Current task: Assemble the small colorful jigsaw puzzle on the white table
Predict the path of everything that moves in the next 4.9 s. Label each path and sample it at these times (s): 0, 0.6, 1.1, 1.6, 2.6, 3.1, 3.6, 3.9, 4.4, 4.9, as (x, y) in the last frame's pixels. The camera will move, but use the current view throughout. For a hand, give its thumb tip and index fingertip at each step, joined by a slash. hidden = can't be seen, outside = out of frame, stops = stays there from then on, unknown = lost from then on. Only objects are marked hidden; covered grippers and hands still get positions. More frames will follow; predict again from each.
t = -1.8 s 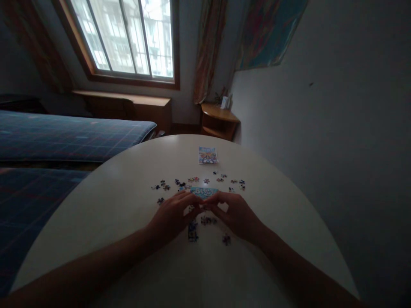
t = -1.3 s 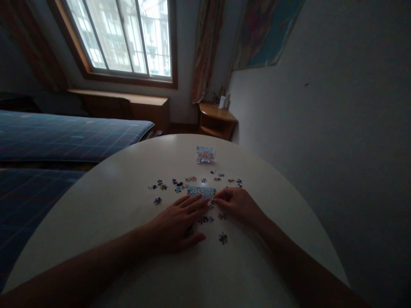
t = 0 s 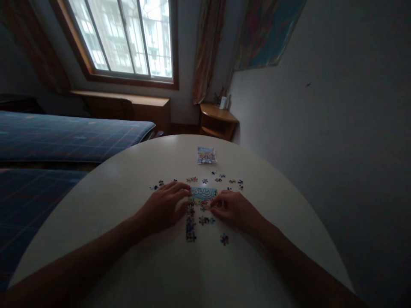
dark blue-green puzzle piece: (159, 201) (159, 201) (160, 200) (162, 200) (219, 199) (213, 204) stops
left hand: (186, 202)/(192, 197) (148, 185)/(151, 186) (158, 200)/(161, 197) (164, 203)/(164, 202) (197, 221)/(209, 205) (195, 228)/(212, 207) (194, 229)/(212, 207) (194, 230)/(212, 206) (192, 214)/(205, 200) (172, 179)/(174, 173)
right hand: (213, 210)/(209, 208) (224, 191)/(221, 188) (226, 189)/(224, 185) (225, 189)/(222, 186) (220, 199)/(218, 198) (216, 204)/(214, 204) (216, 205)/(216, 206) (216, 205)/(216, 208) (226, 186)/(223, 183) (233, 176)/(229, 178)

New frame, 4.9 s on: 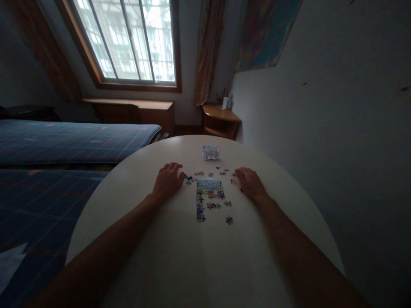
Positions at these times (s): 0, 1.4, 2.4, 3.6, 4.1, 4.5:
dark multicolored puzzle piece: hidden (201, 186) (210, 197) stops
left hand: (182, 174)/(183, 169) (206, 190)/(203, 181) (204, 217)/(209, 217) (203, 217)/(214, 211) (202, 217)/(216, 210) (202, 217)/(217, 208)
right hand: (236, 171)/(233, 173) (206, 192)/(202, 187) (213, 199)/(211, 199) (215, 208)/(213, 207) (214, 205)/(214, 205) (215, 204)/(214, 203)

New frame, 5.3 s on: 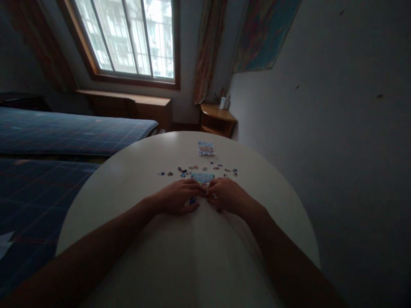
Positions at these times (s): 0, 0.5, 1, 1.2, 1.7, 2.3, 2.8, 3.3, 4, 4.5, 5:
white and navy puzzle piece: (161, 174) (161, 174) (161, 174) (161, 174) (161, 174) (161, 174) (161, 174) (164, 175) (186, 170) (200, 178) (202, 178)
left hand: (197, 205)/(209, 199) (200, 196)/(205, 197) (195, 196)/(207, 196) (199, 195)/(206, 198) (194, 186)/(202, 184) (159, 173)/(161, 174) (158, 174)/(159, 175) (162, 176)/(162, 176) (183, 171)/(184, 171) (199, 179)/(197, 180) (199, 181)/(198, 180)
right hand: (210, 196)/(207, 199) (209, 197)/(209, 200) (210, 196)/(203, 197) (209, 197)/(206, 199) (209, 189)/(207, 191) (237, 174)/(240, 168) (236, 174)/(239, 168) (236, 173)/(239, 168) (230, 170)/(230, 166) (201, 184)/(200, 179) (205, 182)/(205, 177)

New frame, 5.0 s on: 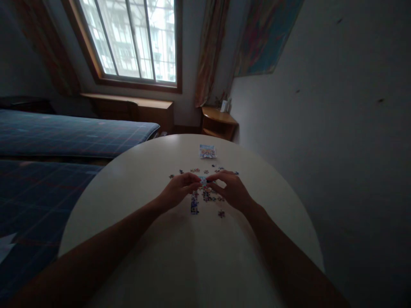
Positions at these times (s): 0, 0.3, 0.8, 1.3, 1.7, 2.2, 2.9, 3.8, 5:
white and navy puzzle piece: (204, 181) (211, 188) (210, 210) stops
pinkish puzzle piece: (193, 170) (193, 170) (193, 170) (193, 170) (193, 171) (198, 177) (205, 183) (204, 181) (213, 184)
left hand: (201, 184)/(200, 183) (193, 183)/(194, 180) (182, 179)/(186, 175) (190, 171)/(190, 166) (192, 171)/(191, 171) (198, 175)/(196, 176) (207, 183)/(202, 184) (204, 181)/(203, 182) (204, 195)/(207, 185)
right hand: (207, 185)/(206, 180) (211, 193)/(210, 189) (213, 214)/(212, 210) (219, 196)/(219, 196) (220, 191)/(222, 194) (214, 187)/(213, 187) (208, 184)/(206, 184) (206, 185)/(205, 178) (213, 183)/(211, 182)

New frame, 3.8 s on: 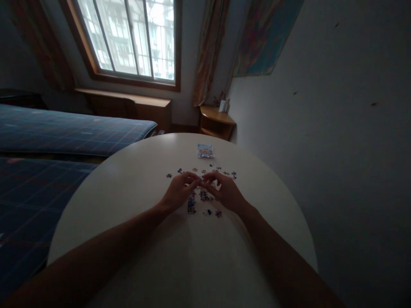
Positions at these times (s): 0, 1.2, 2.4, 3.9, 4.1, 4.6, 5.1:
pinkish puzzle piece: (202, 181) (210, 184) (208, 184) (207, 186) (206, 187) hidden hidden
left hand: (201, 181)/(200, 181) (201, 195)/(204, 185) (202, 196)/(204, 188) (197, 182)/(199, 176) (195, 171)/(196, 168) (197, 170)/(196, 166) unknown
right hand: (203, 184)/(202, 178) (210, 183)/(208, 182) (209, 184)/(206, 183) (210, 188)/(204, 188) stops

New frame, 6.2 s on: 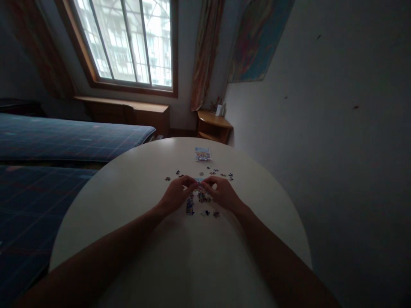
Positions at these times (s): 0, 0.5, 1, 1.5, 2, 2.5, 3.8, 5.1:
pink and orange puzzle piece: (199, 184) (198, 188) (196, 194) (195, 194) (194, 193) (193, 192) (198, 193) (198, 192)
left hand: (198, 184)/(196, 186) (195, 187)/(195, 188) (193, 196)/(195, 190) (193, 198)/(195, 192) (192, 198)/(195, 194) (191, 198)/(195, 194) (196, 195)/(198, 193) (194, 196)/(198, 196)
right hand: (202, 183)/(201, 187) (202, 186)/(202, 190) (199, 195)/(199, 195) (196, 197)/(196, 194) (197, 197)/(194, 195) (199, 192)/(193, 190) (204, 194)/(199, 193) (204, 195)/(199, 194)

